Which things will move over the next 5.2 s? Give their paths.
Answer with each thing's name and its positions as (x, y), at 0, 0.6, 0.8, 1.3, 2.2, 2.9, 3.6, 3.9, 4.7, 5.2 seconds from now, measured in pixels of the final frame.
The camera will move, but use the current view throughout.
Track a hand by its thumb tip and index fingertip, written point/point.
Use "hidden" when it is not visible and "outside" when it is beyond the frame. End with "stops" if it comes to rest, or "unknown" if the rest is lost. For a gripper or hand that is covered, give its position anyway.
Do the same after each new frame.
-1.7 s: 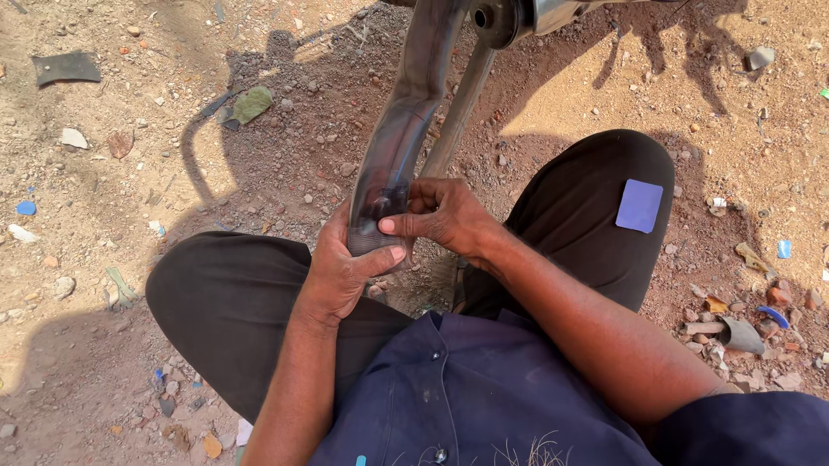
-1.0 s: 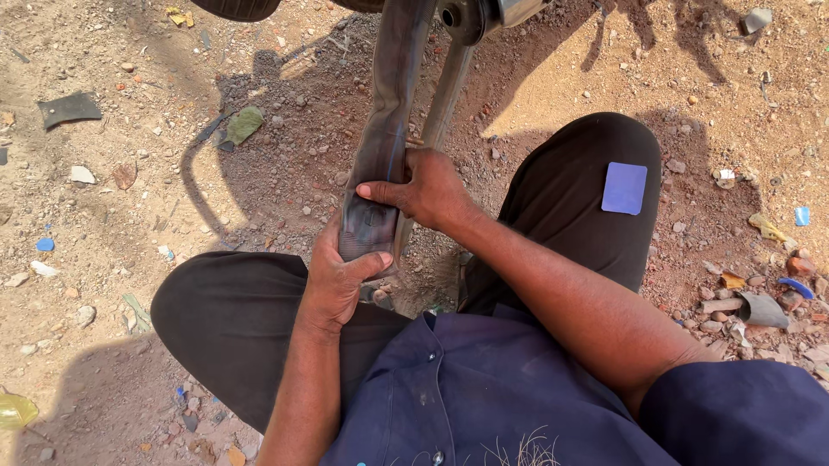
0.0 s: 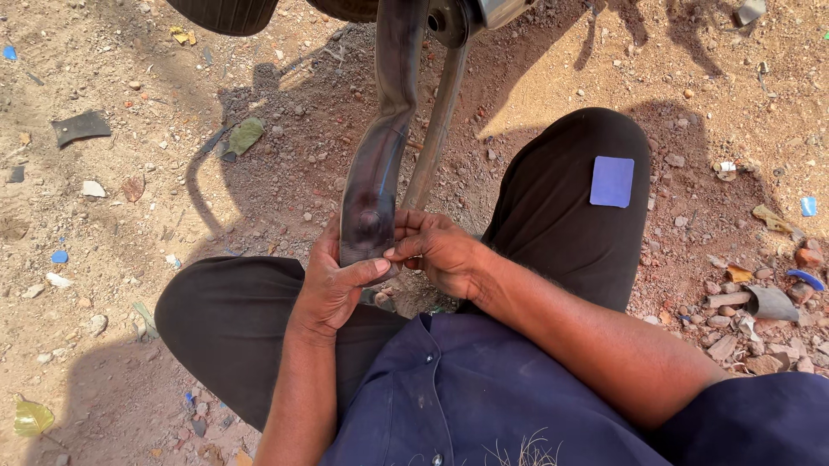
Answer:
black rubber inner tube: (381, 149) (353, 136) (351, 133) (326, 106) (321, 101) (317, 92) (332, 103) (331, 101) (320, 108) (335, 114)
square tire repair patch: (611, 181) (611, 181) (611, 181) (611, 181) (611, 181) (642, 197) (713, 262) (684, 278) (623, 256) (589, 270)
left hand: (384, 266)/(371, 210) (387, 254)/(373, 210) (393, 253)/(381, 211) (400, 255)/(397, 213) (372, 225)/(360, 194) (355, 217)/(337, 182) (355, 218)/(334, 173) (345, 218)/(321, 171) (378, 246)/(375, 199) (389, 248)/(380, 204)
right hand: (393, 250)/(379, 224) (435, 214)/(426, 201) (441, 213)/(434, 199) (452, 220)/(448, 203) (442, 216)/(435, 200) (616, 216)/(633, 191) (687, 274)/(762, 235) (692, 287)/(708, 255) (668, 217)/(593, 207) (647, 234)/(569, 223)

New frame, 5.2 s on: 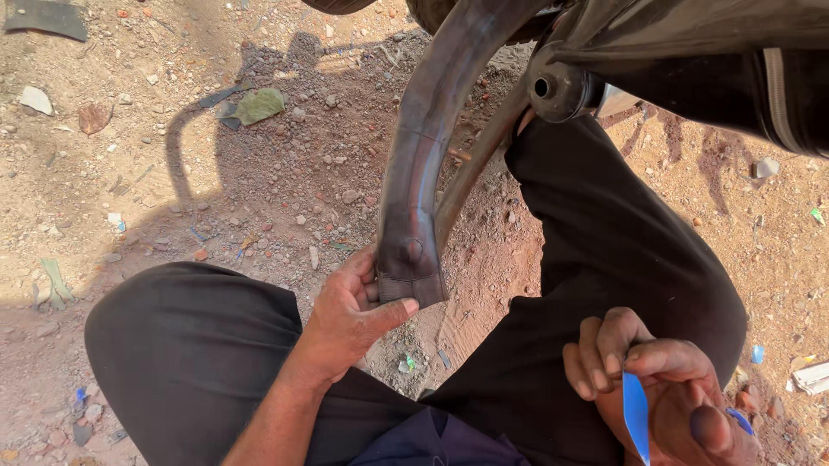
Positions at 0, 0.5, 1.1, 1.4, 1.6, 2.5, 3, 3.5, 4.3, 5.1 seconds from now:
black rubber inner tube: (418, 149) (413, 123) (441, 196) stops
square tire repair patch: (636, 414) (601, 356) (453, 340) (375, 273) (346, 257) (412, 305) (406, 320) (405, 318) (407, 313) (423, 311)
left hand: (411, 305)/(407, 245) (380, 270)/(346, 211) (453, 341)/(454, 300) (377, 279)/(374, 257) (351, 261)/(350, 245) (418, 318)/(415, 301) (416, 324)/(412, 313) (418, 323)/(414, 311) (418, 322)/(416, 311) (423, 331)/(432, 314)
right hand: (716, 405)/(630, 358) (669, 372)/(604, 308) (487, 397)/(474, 326) (526, 316)/(503, 278) (508, 317)/(484, 285) (451, 320)/(451, 295) (426, 316)/(417, 304) (429, 314)/(421, 298) (434, 314)/(425, 287) (440, 315)/(436, 281)

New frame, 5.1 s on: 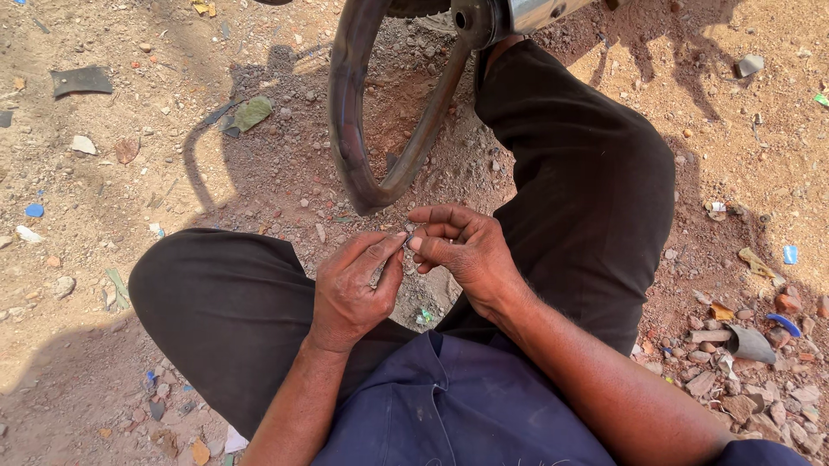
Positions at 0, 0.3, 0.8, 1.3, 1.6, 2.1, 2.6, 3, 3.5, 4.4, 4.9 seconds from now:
square tire repair patch: (403, 242) (402, 240) (401, 237) (405, 236) (404, 234) (420, 251) (412, 253) (409, 242) (412, 245) (397, 238) (352, 207)
blue patch backing film: hidden hidden hidden hidden hidden hidden hidden hidden hidden (403, 226) (471, 194)
left hand: (403, 256)/(404, 235) (397, 253)/(399, 233) (399, 250)/(399, 232) (398, 252)/(403, 233) (396, 250)/(400, 230) (417, 268)/(419, 242) (405, 253)/(405, 240) (404, 251)/(402, 234) (407, 250)/(405, 240) (384, 242)/(389, 240) (326, 221)/(335, 216)
right hand: (418, 243)/(413, 217) (419, 239)/(412, 218) (419, 238)/(411, 222) (420, 237)/(411, 223) (422, 237)/(414, 219) (431, 243)/(426, 220) (417, 246)/(418, 228) (417, 244)/(416, 219) (416, 248)/(419, 226) (410, 245)/(411, 207) (462, 202)/(464, 185)

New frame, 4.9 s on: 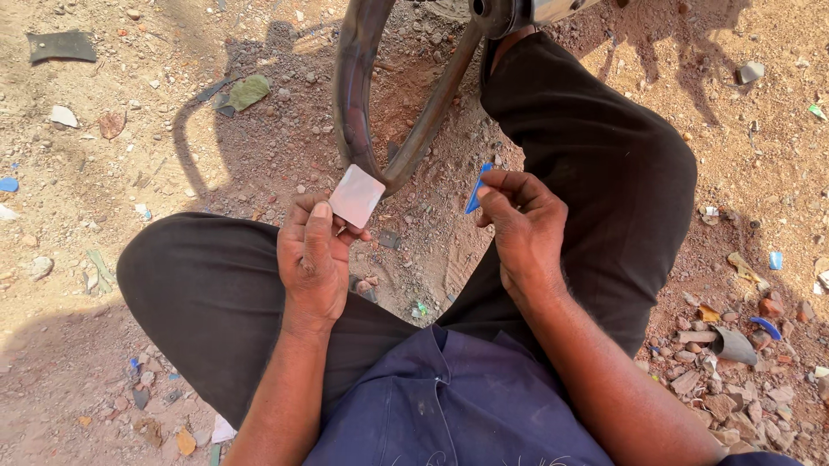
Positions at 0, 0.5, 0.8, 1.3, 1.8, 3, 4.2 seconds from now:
black rubber inner tube: (354, 80) (354, 80) (354, 80) (354, 80) (336, 46) (340, 43) (335, 49)
square tire repair patch: (356, 197) (387, 208) (396, 209) (438, 183) (469, 131) (376, 145) (369, 150)
blue patch backing film: (478, 189) (381, 126) (381, 126) (381, 126) hidden hidden hidden
left hand: (329, 210)/(338, 205) (348, 210)/(361, 212) (356, 214)/(368, 217) (345, 180)/(328, 166) (401, 144)/(373, 128) (402, 181)/(377, 145) (399, 183)/(377, 145)
right hand: (471, 197)/(472, 179) (402, 251)/(406, 232) (407, 246)/(406, 231) (452, 206)/(462, 190) (499, 128)/(506, 97) (401, 133)/(401, 121) (393, 138)/(392, 126)

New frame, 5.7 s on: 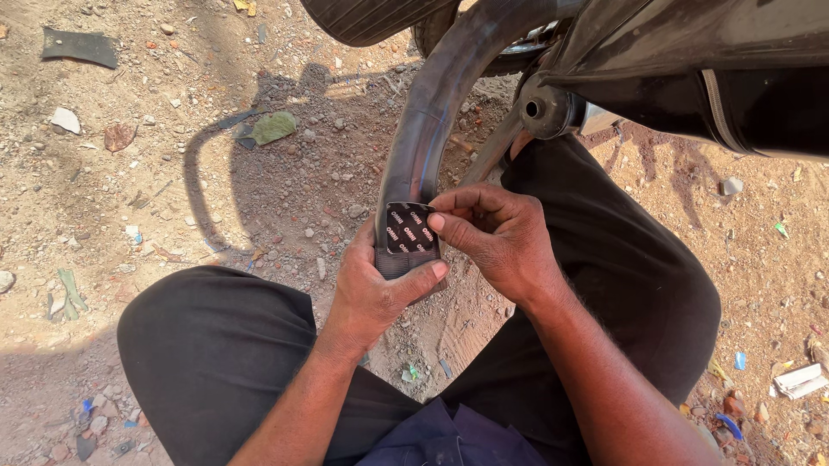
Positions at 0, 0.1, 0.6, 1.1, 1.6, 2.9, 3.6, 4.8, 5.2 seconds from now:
black rubber inner tube: (424, 129) (423, 131) (430, 118) (418, 123) (419, 135) (423, 148) (440, 158) (430, 146) (430, 151)
square tire repair patch: (411, 228) (411, 228) (414, 230) (403, 221) (402, 232) (412, 234) (434, 247) (424, 238) (418, 246)
left hand: (443, 267)/(418, 223) (437, 262)/(417, 224) (421, 243)/(418, 219) (393, 223)/(409, 220) (402, 223)/(405, 218) (430, 240)/(406, 195) (447, 260)/(433, 212) (433, 237)/(426, 226) (419, 231)/(416, 222)
right hand: (437, 222)/(436, 206) (437, 224)/(436, 208) (441, 229)/(440, 211) (423, 276)/(429, 263) (415, 292)/(443, 282) (415, 292)/(439, 292) (443, 289)/(449, 288) (426, 285)/(432, 282) (420, 287)/(427, 290)

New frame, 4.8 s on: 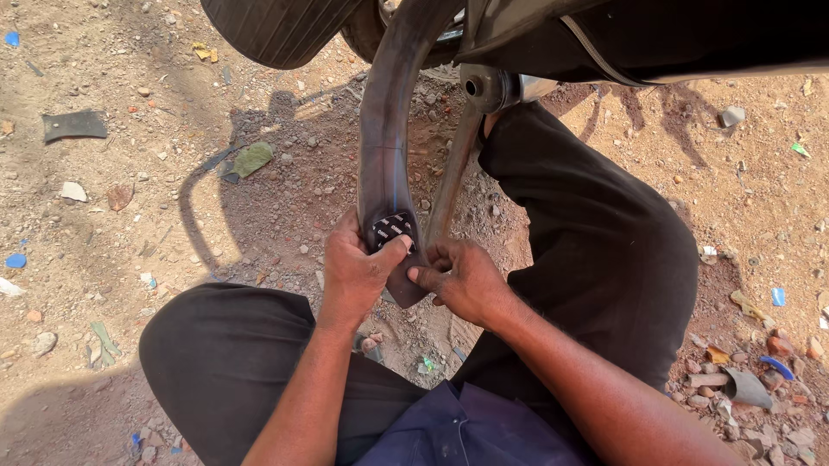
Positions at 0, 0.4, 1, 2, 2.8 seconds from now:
left hand: (401, 231)/(395, 221) (389, 227)/(387, 219) (390, 233)/(388, 215) (402, 251)/(387, 206) (383, 233)/(381, 210)

